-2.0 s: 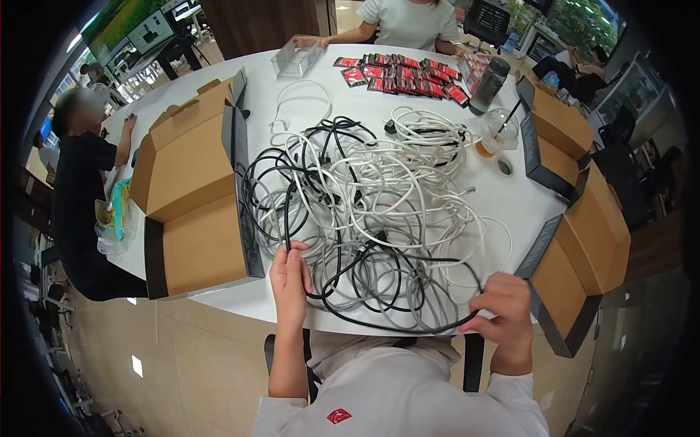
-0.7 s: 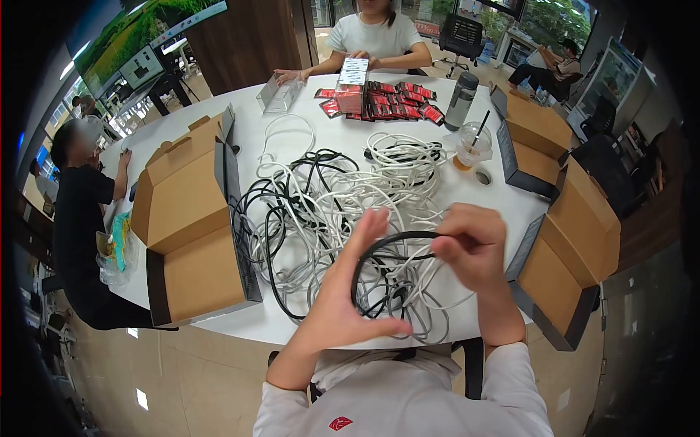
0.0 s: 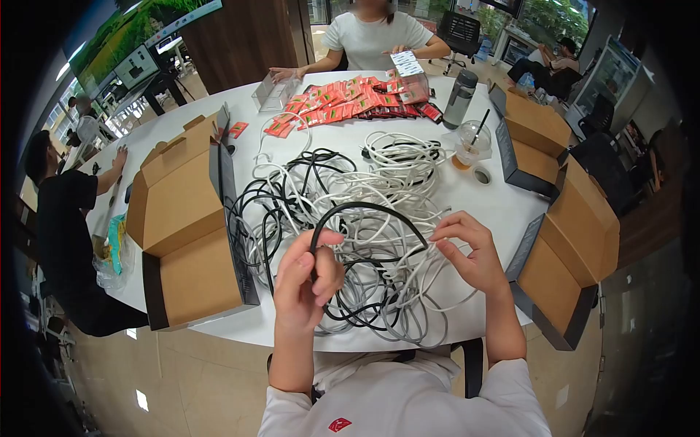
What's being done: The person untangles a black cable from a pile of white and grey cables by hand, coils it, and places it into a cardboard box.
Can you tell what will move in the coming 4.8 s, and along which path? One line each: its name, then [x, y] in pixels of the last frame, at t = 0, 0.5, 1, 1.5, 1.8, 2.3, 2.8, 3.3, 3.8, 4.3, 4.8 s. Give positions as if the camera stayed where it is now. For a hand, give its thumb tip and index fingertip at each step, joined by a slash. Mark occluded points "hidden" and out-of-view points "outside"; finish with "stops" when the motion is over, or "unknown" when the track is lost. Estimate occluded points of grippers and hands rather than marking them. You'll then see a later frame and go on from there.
black cable: [366, 206] [420, 225] [461, 198] [409, 246] [391, 205] [361, 246] [310, 204] [371, 246] [389, 212] [420, 240] [345, 154]
thin white cable: [459, 236] [459, 236] [459, 236] [459, 236] [445, 247] [457, 229] [477, 210] [436, 272] stops
left hand: [304, 254]/[338, 238] [400, 263]/[395, 241] [402, 248]/[398, 243] [391, 215]/[400, 203] [411, 254]/[424, 230] [328, 222]/[333, 210] [221, 200]/[230, 187] [339, 238]/[366, 199] [312, 301]/[364, 279] [357, 321]/[364, 320] [239, 227]/[282, 238]
right hand: [439, 245]/[437, 239] [426, 292]/[417, 290] [451, 279]/[435, 275] [418, 273]/[410, 249] [418, 267]/[411, 240] [511, 242]/[488, 223] [541, 236]/[531, 232] [397, 273]/[388, 239] [473, 188]/[462, 201] [543, 176]/[527, 177] [440, 230]/[430, 218]

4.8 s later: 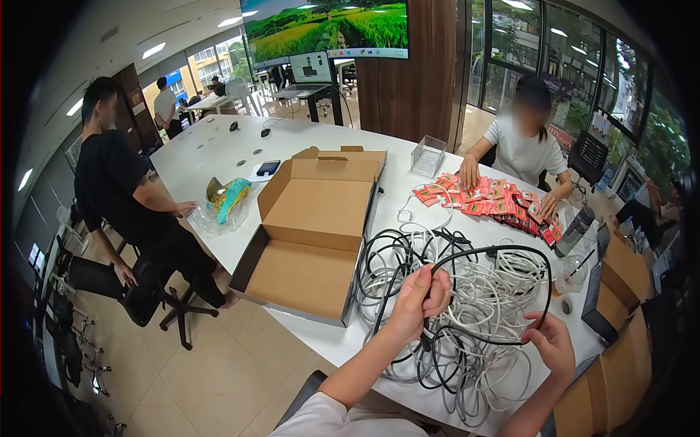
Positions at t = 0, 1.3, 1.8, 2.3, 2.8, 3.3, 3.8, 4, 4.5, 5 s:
black cable: [503, 251] [547, 216] [566, 226] [507, 202] [532, 266] [518, 270] [522, 288] [500, 326] [510, 310] [511, 304]
left hand: [421, 266]/[445, 288] [473, 251]/[478, 253] [500, 270]/[506, 279] [436, 231]/[438, 247] [492, 311]/[508, 310] [511, 313]/[532, 304] [502, 300]/[519, 296] [498, 263]/[521, 273] [510, 308]/[517, 299] [502, 305]/[513, 300]
right hand: [531, 331]/[527, 320] [576, 302]/[567, 297] [599, 300]/[598, 287] [514, 306]/[518, 290] [534, 296]/[521, 287] [537, 302]/[515, 307] [543, 301]/[532, 305] [526, 316]/[516, 324] [533, 303]/[533, 301] [557, 307]/[540, 306]

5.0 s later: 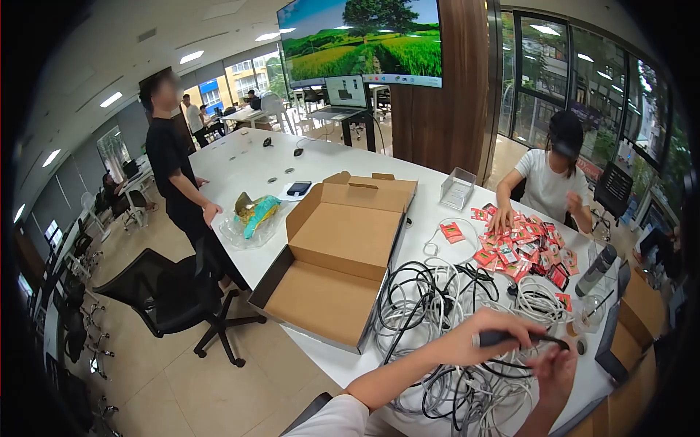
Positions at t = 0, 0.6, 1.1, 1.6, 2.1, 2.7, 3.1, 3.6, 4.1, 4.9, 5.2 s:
black cable: [525, 347] [534, 364] [532, 344] [531, 354] [522, 354] [536, 344] [525, 327] [529, 324] [500, 293] [531, 365] [537, 367]
left hand: [516, 349]/[527, 345] [536, 365]/[527, 367] [523, 325]/[524, 342] [521, 356]/[520, 364] [527, 323]/[523, 353] [521, 328]/[523, 349] [500, 289]/[506, 311] [501, 297]/[499, 317] [453, 275]/[462, 289] [541, 348]/[529, 364] [540, 342]/[525, 369]
right hand: [569, 351]/[553, 349] [541, 357]/[558, 345] [540, 363]/[528, 355] [561, 350]/[545, 364] [546, 355]/[539, 365] [530, 351]/[523, 347] [554, 364]/[533, 368] [561, 335]/[544, 332] [479, 368]/[491, 337] [543, 361]/[549, 349] [545, 355]/[552, 339]

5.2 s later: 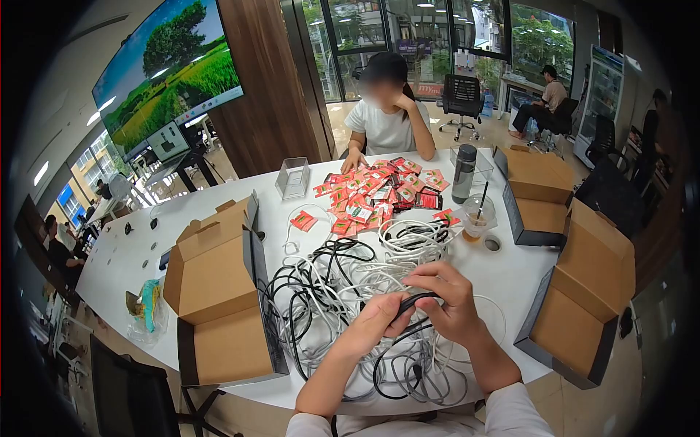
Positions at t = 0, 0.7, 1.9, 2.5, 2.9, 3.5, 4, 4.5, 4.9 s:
black cable: [412, 315] [391, 302] [372, 300] [383, 310] [389, 305] [337, 287] [294, 278] [309, 283] [362, 284]
left hand: [391, 294]/[406, 320] [353, 283]/[362, 308] [334, 279]/[343, 284] [359, 283]/[375, 296] [364, 283]/[372, 308] [294, 314]/[320, 331] [242, 283]/[260, 298] [254, 280]/[267, 300] [295, 287]/[311, 311]
right hand: [412, 300]/[412, 280] [405, 293]/[409, 299] [419, 289]/[402, 305] [421, 284]/[415, 310] [431, 274]/[422, 300] [372, 324]/[362, 292] [354, 346]/[359, 303] [338, 383]/[335, 335] [344, 371]/[333, 342]

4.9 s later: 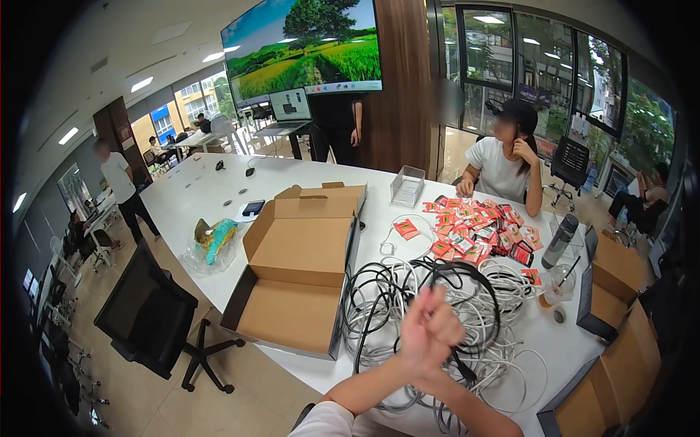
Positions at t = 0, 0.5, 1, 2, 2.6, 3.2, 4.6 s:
black cable: [465, 306] [464, 305] [411, 275] [494, 328] [507, 356] [494, 349] [495, 318]
left hand: [422, 286]/[428, 312] [428, 293]/[435, 320] [377, 306]/[385, 318] [491, 332]/[481, 351] [500, 352]/[484, 373] [477, 316]/[466, 347] [467, 292]/[465, 325]
right hand: [398, 378]/[402, 348] [422, 351]/[417, 340] [447, 346]/[433, 335] [514, 345]/[517, 338] [521, 344]/[523, 333] [538, 332]/[501, 341] [519, 321]/[525, 312]

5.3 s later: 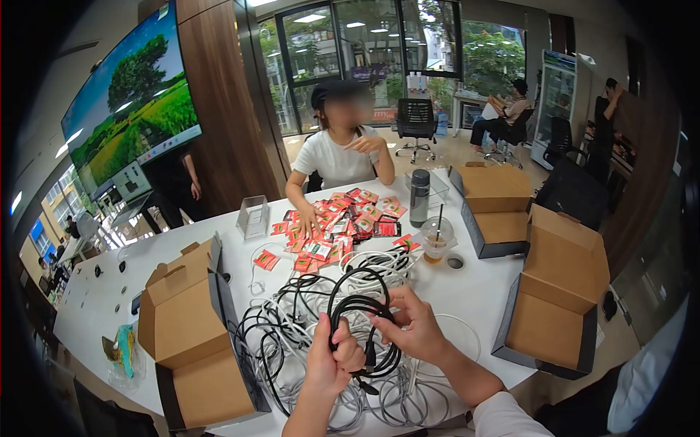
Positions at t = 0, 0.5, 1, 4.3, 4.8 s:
black cable: [363, 319] [379, 330] [349, 330] hidden [380, 343]
left hand: [317, 313]/[334, 343] [343, 325]/[359, 353] [306, 319]/[317, 348] unknown
right hand: [374, 320]/[381, 300] [377, 314]/[376, 306] [370, 340]/[376, 332] unknown

